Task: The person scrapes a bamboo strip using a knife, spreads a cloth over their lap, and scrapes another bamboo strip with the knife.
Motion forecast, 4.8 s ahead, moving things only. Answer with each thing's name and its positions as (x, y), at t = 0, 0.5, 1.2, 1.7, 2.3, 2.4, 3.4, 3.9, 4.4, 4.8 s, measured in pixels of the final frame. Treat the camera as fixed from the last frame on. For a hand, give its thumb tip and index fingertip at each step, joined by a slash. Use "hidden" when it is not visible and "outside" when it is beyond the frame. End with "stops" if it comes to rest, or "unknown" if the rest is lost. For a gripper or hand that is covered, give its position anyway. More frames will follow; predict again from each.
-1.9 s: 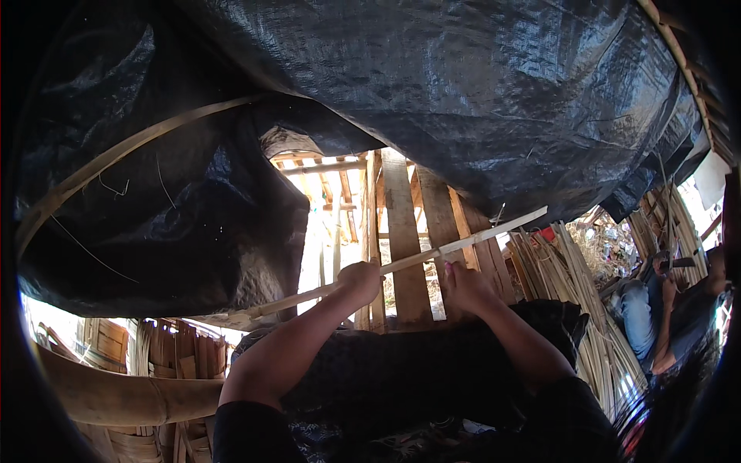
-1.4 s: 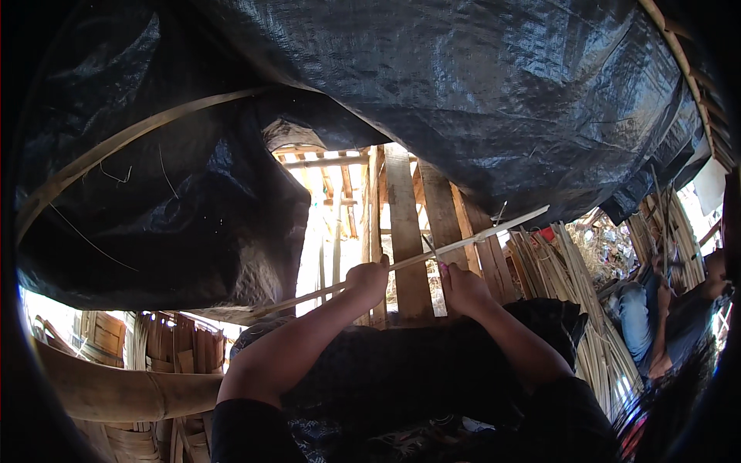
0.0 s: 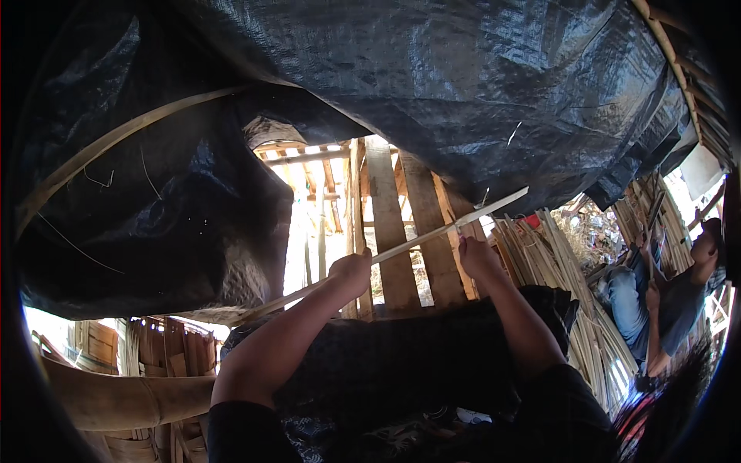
knife with pink handle: (459, 229) (454, 234) (501, 340) (546, 349) (579, 213) (567, 221) (592, 142) (594, 161) (632, 226) (680, 210)
dark blue patterned batik cloth: (394, 357) (394, 357) (394, 357) (406, 378) (390, 320) (385, 317) (396, 248) (388, 252) (429, 302) (408, 306)
left hand: (363, 269)/(362, 258) (366, 268)/(360, 255) (365, 266)/(356, 241) (357, 422)/(351, 413) (216, 294)/(215, 278) (216, 289)/(215, 276) (191, 255)/(178, 249) (151, 225)/(145, 198) (151, 347)/(140, 304) (102, 347)/(93, 325)
right hand: (461, 238)/(467, 249) (455, 245)/(463, 251) (503, 372)/(514, 351) (532, 347)/(535, 348) (559, 238)/(571, 229) (548, 251)/(566, 234) (584, 161)/(590, 146) (588, 179)/(590, 163) (613, 254)/(617, 237) (662, 240)/(661, 222)

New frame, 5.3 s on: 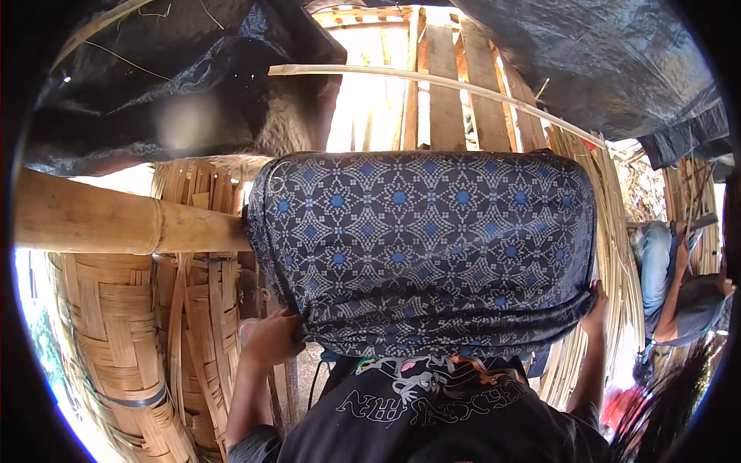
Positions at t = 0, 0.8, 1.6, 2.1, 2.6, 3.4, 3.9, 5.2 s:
pale bamboo strip: (446, 82) (431, 78) (434, 104) (425, 87) (427, 100) (421, 105) stops
knife with pink handle: (675, 120) (493, 30) (486, 68) (496, 64) (480, 94) (484, 104) (469, 110) (468, 110)
left hand: (302, 343)/(303, 321) (385, 80)/(382, 62) (398, 104)/(381, 105) (390, 93)/(367, 96) (396, 110)/(373, 109) (389, 112)/(366, 124) (392, 111)/(366, 126) (391, 122)/(370, 127)
right hand: (577, 298)/(592, 283) (497, 34)/(507, 44) (496, 72)/(506, 85) (506, 71)/(512, 82) (490, 103)/(497, 111) (488, 112)/(495, 127) (475, 115)/(482, 132) (472, 121)/(482, 135)

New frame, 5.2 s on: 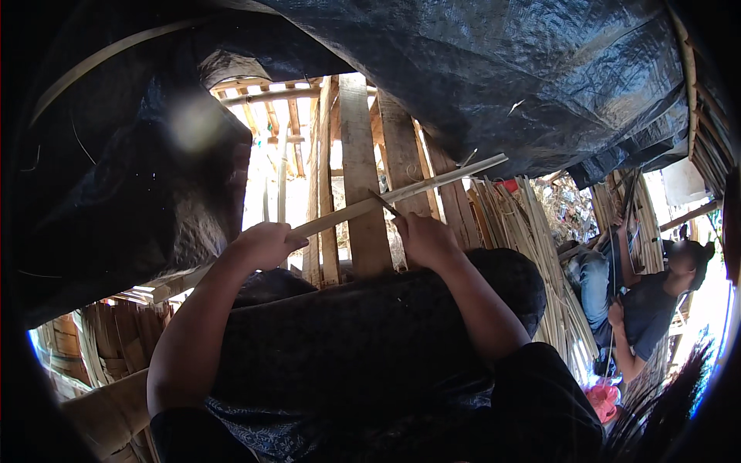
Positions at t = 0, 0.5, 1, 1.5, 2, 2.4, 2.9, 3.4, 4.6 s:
pale bamboo strip: (338, 216) (336, 220) (336, 220) (326, 208) (322, 206) (318, 208) stops
knife with pink handle: (389, 207) (393, 204) (395, 200) (389, 199) (451, 186) (357, 206) (382, 199) (417, 187) (381, 179)
left hand: (307, 241)/(284, 244) (311, 246)/(281, 251) (306, 246)/(280, 246) (290, 235)/(268, 233) (286, 231)/(264, 228) (279, 236)/(257, 234) (274, 237)/(251, 233) (280, 231)/(259, 228) (282, 230)/(266, 226)
right hand: (395, 222)/(406, 231) (398, 220)/(410, 230) (405, 212)/(415, 224) (400, 209)/(409, 214) (445, 199)/(448, 208) (379, 219)/(389, 214) (392, 210)/(394, 208) (415, 195)/(424, 200) (399, 199)/(406, 205)

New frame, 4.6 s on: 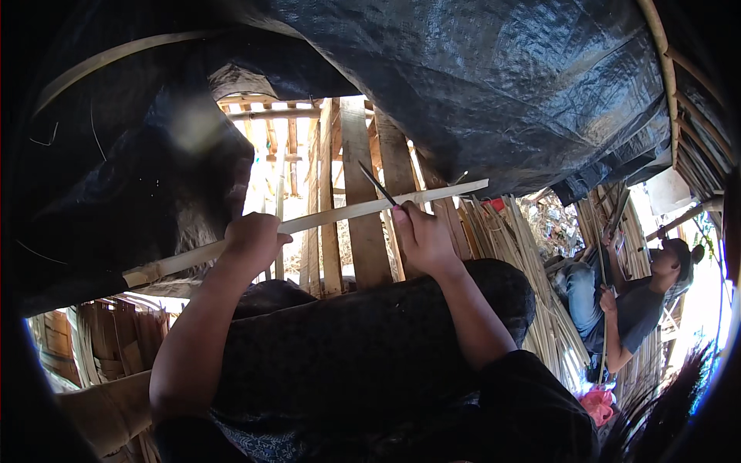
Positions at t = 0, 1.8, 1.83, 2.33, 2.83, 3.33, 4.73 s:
pale bamboo strip: (320, 219) (337, 216) (336, 216) (331, 222) (337, 219) (347, 238) (339, 237)
knife with pink handle: (384, 193) (395, 194) (399, 193) (406, 205) (419, 211) (401, 222) (414, 226)
left hand: (289, 239)/(273, 235) (301, 238)/(280, 234) (301, 238)/(281, 234) (298, 237)/(290, 229) (300, 240)/(291, 229) (310, 252)/(308, 237) (303, 250)/(284, 245)
right hand: (401, 212)/(407, 218) (406, 210)/(415, 213) (409, 209)/(417, 213) (423, 220)/(425, 213) (432, 220)/(432, 213) (426, 221)/(419, 212) (433, 224)/(430, 217)

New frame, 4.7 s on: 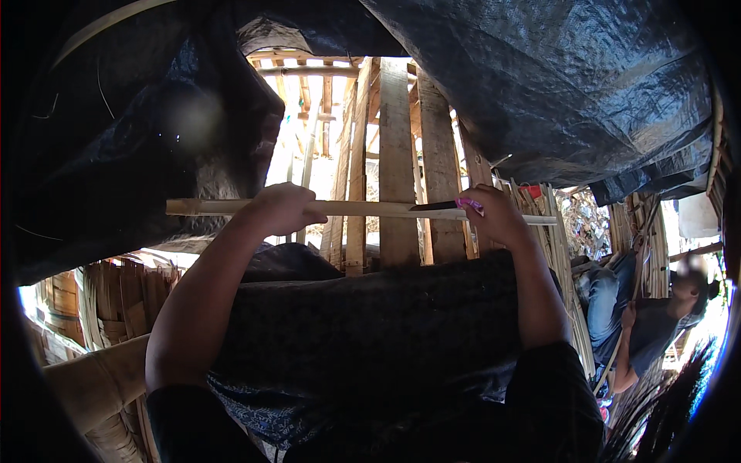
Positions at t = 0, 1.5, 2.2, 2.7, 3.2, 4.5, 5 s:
pale bamboo strip: (365, 208) (368, 219) (373, 219) (370, 215) (363, 193) (380, 216) (381, 216)
knife with pink handle: (446, 205) (377, 215) (406, 213) (512, 220) (514, 179) (380, 227) (378, 226)
left hand: (324, 219)/(304, 212) (345, 236)/(328, 224) (348, 234)/(330, 222) (345, 229)/(330, 217) (337, 213)/(319, 205) (351, 236)/(350, 225) (351, 235)/(352, 222)
right hand: (467, 206)/(464, 198) (402, 223)/(391, 212) (435, 223)/(421, 211) (528, 226)/(519, 216) (520, 197)/(520, 187) (393, 251)/(402, 250) (389, 251)/(400, 252)

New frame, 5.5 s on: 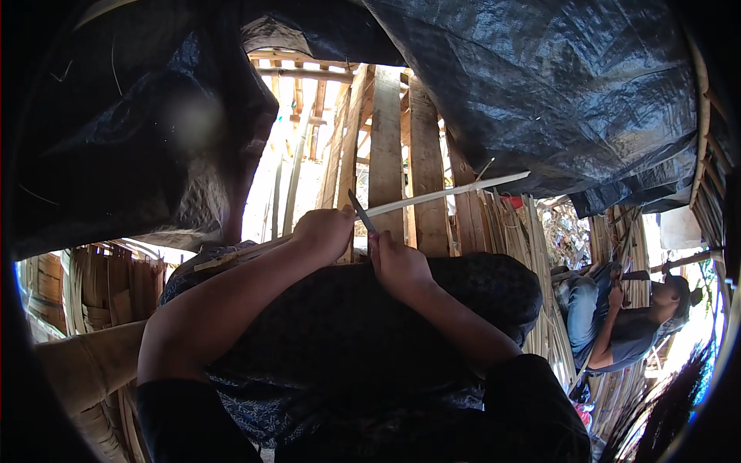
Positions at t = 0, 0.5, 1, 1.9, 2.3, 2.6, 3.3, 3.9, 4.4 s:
knife with pink handle: (366, 220) (367, 225) (367, 220) (372, 225) (372, 227) (367, 220) (389, 222) (382, 205) (393, 203)
right hand: (374, 244)/(385, 247) (375, 248)/(388, 252) (374, 244)/(388, 250) (377, 245)/(390, 251) (378, 245)/(391, 253) (375, 243)/(389, 250) (392, 241)/(404, 246) (385, 225)/(398, 232) (398, 224)/(408, 232)

